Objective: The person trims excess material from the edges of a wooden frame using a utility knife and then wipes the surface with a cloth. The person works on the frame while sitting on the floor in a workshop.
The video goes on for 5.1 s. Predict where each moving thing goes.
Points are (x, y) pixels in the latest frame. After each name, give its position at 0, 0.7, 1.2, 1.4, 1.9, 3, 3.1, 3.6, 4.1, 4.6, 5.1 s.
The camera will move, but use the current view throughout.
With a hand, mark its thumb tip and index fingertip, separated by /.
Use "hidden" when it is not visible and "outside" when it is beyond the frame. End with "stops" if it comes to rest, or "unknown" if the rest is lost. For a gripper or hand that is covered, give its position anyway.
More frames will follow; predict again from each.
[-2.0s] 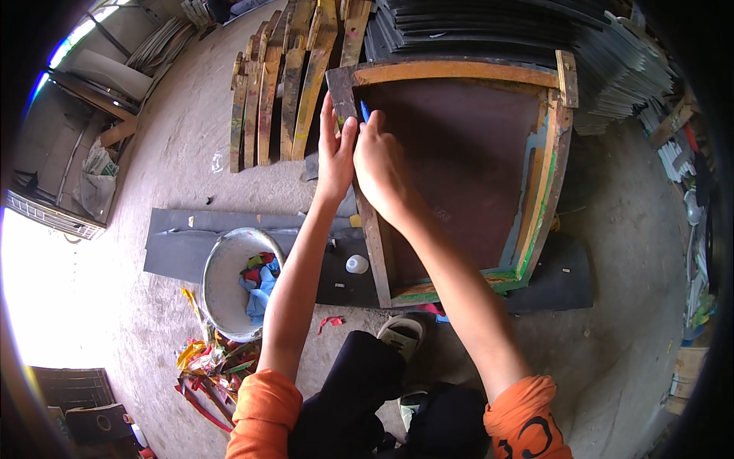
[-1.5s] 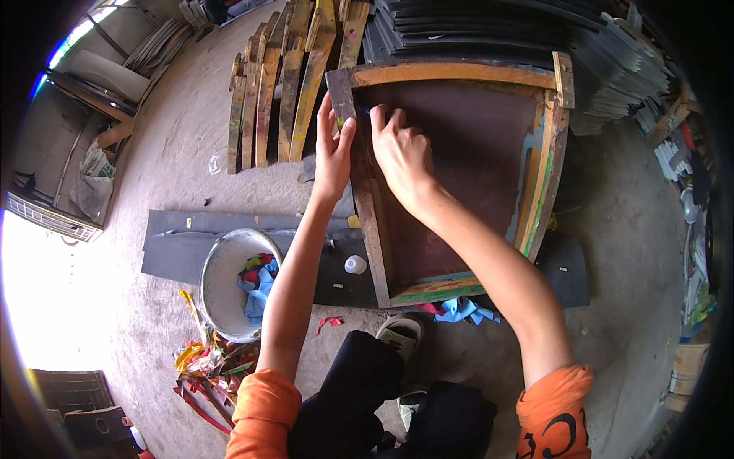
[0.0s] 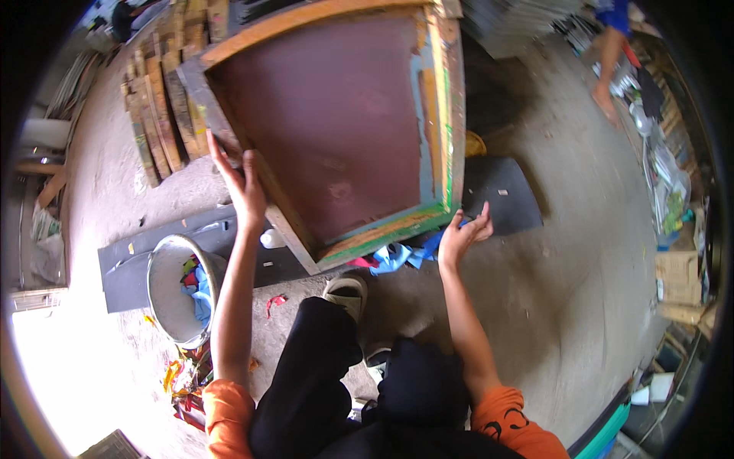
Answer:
wooden screen-printing frame with maroon mesh: (333, 132) (355, 123) (361, 119) (361, 117) (360, 118) (365, 115) (365, 116) (364, 117) (364, 116) (366, 116) (366, 122)
left hand: (250, 149)/(208, 133) (206, 104)/(201, 83) (212, 101)/(208, 83) (212, 101)/(209, 83) (213, 101)/(208, 84) (209, 63)/(217, 67) (210, 64)/(216, 66) (207, 66)/(218, 66) (209, 65)/(216, 65) (213, 65)/(217, 64) (221, 60)/(221, 68)
right hand: (459, 211)/(479, 204) (235, 76)/(239, 68) (242, 67)/(245, 61) (243, 69)/(244, 62) (241, 77)/(238, 68) (245, 66)/(246, 61) (247, 66)/(247, 61) (240, 68)/(245, 61) (240, 76)/(236, 62) (250, 70)/(248, 58) (272, 90)/(276, 85)

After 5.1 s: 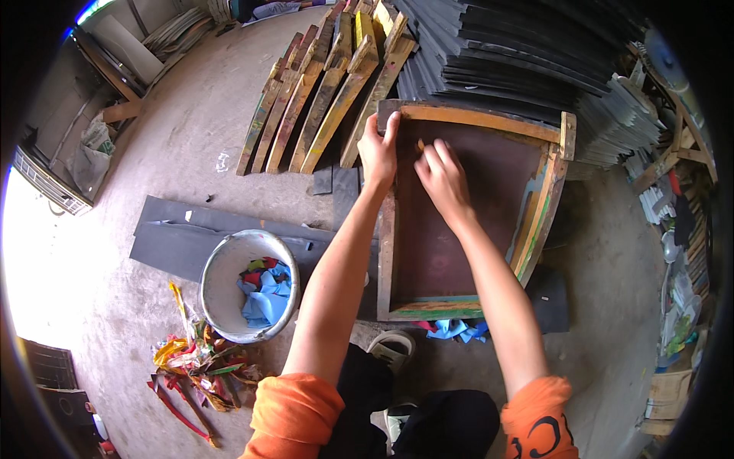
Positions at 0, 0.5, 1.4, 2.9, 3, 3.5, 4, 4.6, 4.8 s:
small brown tape scrap: (421, 146) (453, 189) (148, 378) (193, 353) hidden hidden hidden hidden hidden
left hand: (398, 114)/(386, 117) (390, 130)/(371, 119) (138, 380)/(141, 360) (206, 363)/(201, 356) (204, 364)/(203, 358) (217, 369)/(214, 364) (226, 384)/(209, 376) (321, 312)/(311, 283) (360, 279)/(350, 242)
right hand: (425, 161)/(430, 159) (457, 195)/(459, 199) (160, 391)/(167, 383) (228, 359)/(229, 357) (228, 358)/(229, 356) (230, 359)/(231, 357) (271, 369)/(271, 366) (551, 284)/(548, 282) (544, 266)/(548, 259)

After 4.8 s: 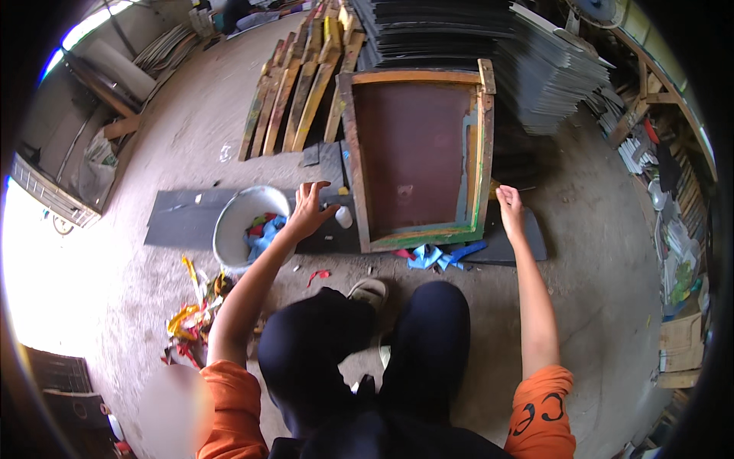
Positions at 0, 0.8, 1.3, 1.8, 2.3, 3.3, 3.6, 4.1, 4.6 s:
wooden screen-printing frame with maroon mesh: (415, 157) (429, 142) (403, 113) (360, 107) (427, 142) stops
red cloth: (404, 254) (404, 254) (404, 254) (404, 254) (404, 254) (404, 254) (399, 247) (392, 220) (398, 216)
small white plastic bottle: (344, 217) (344, 217) (344, 217) (344, 217) (344, 217) (344, 217) (344, 217) (344, 217) (359, 218)
left hand: (339, 208)/(328, 180) (374, 183)/(341, 152) (360, 191)/(340, 162) (328, 180)/(303, 159) (367, 173)/(353, 150) (395, 253)/(399, 233) (398, 246)/(397, 243) (358, 236)/(342, 231) (363, 226)/(356, 211)
right hand: (500, 189)/(505, 186) (510, 170)/(532, 158) (533, 83)/(543, 34) (510, 125)/(539, 78) (501, 180)/(528, 161) (429, 252)/(429, 245) (436, 238)/(437, 228) (393, 223)/(394, 222) (399, 212)/(399, 208)

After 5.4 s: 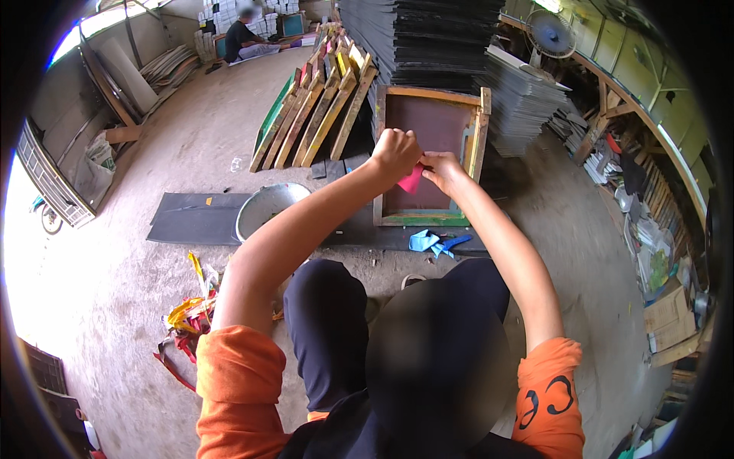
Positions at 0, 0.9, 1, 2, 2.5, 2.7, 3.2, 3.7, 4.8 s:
red cloth: (411, 178) (425, 228) (429, 226) (453, 152) (450, 145) (443, 193) (425, 180) (459, 127) (456, 125)
left hand: (405, 165)/(399, 155) (384, 241)/(387, 229) (383, 242)/(387, 230) (381, 157)/(367, 151) (379, 161)/(365, 152) (380, 159)/(365, 154) (369, 162)/(358, 157) stops
right hand: (420, 157)/(414, 156) (428, 223)/(430, 223) (431, 222)/(433, 222) (425, 153)/(449, 144) (421, 147)/(449, 136) (416, 204)/(434, 184) (397, 190)/(413, 169) (432, 123)/(456, 117) (425, 124)/(449, 115)

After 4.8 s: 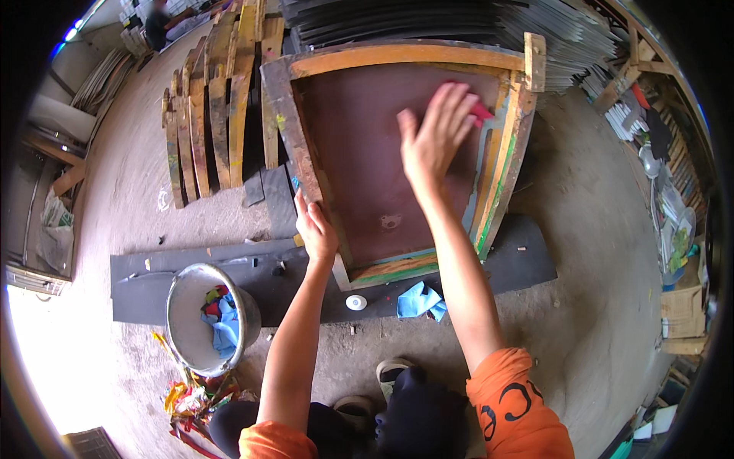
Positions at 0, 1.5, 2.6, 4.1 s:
red cloth: (468, 109) (459, 95) (454, 122) (385, 162)
right hand: (401, 109)/(450, 84) (380, 95)/(436, 66) (391, 118)/(445, 97) (375, 203)/(359, 176)

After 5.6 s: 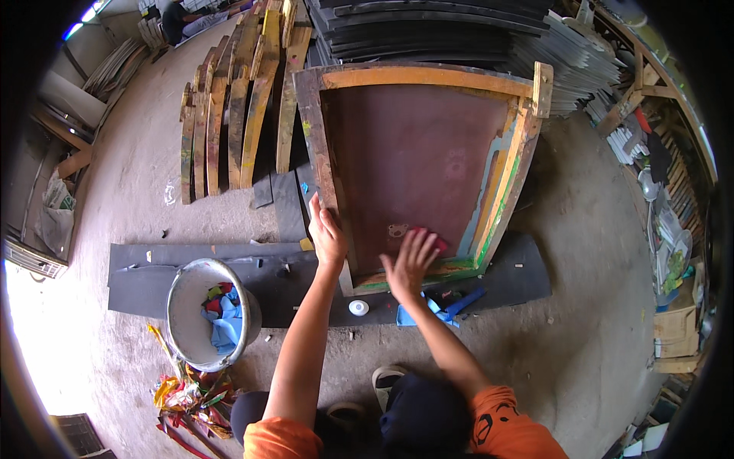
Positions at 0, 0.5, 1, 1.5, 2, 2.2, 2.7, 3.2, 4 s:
wooden screen-printing frame with maroon mesh: (419, 172) (412, 177) (416, 175) (416, 175) (416, 176) (424, 172) (422, 173) (419, 171) (413, 188)
red cloth: (427, 241) (417, 238) (409, 231) (399, 202) (425, 142) (446, 233) (413, 227) (405, 192) (390, 302)
right hand: (382, 254)/(414, 230) (373, 252)/(406, 228) (364, 247)/(391, 218) (362, 235)/(371, 200) (370, 166)/(401, 132) (403, 250)/(425, 222) (375, 251)/(389, 218) (369, 222)/(377, 185) (434, 307)/(439, 296)

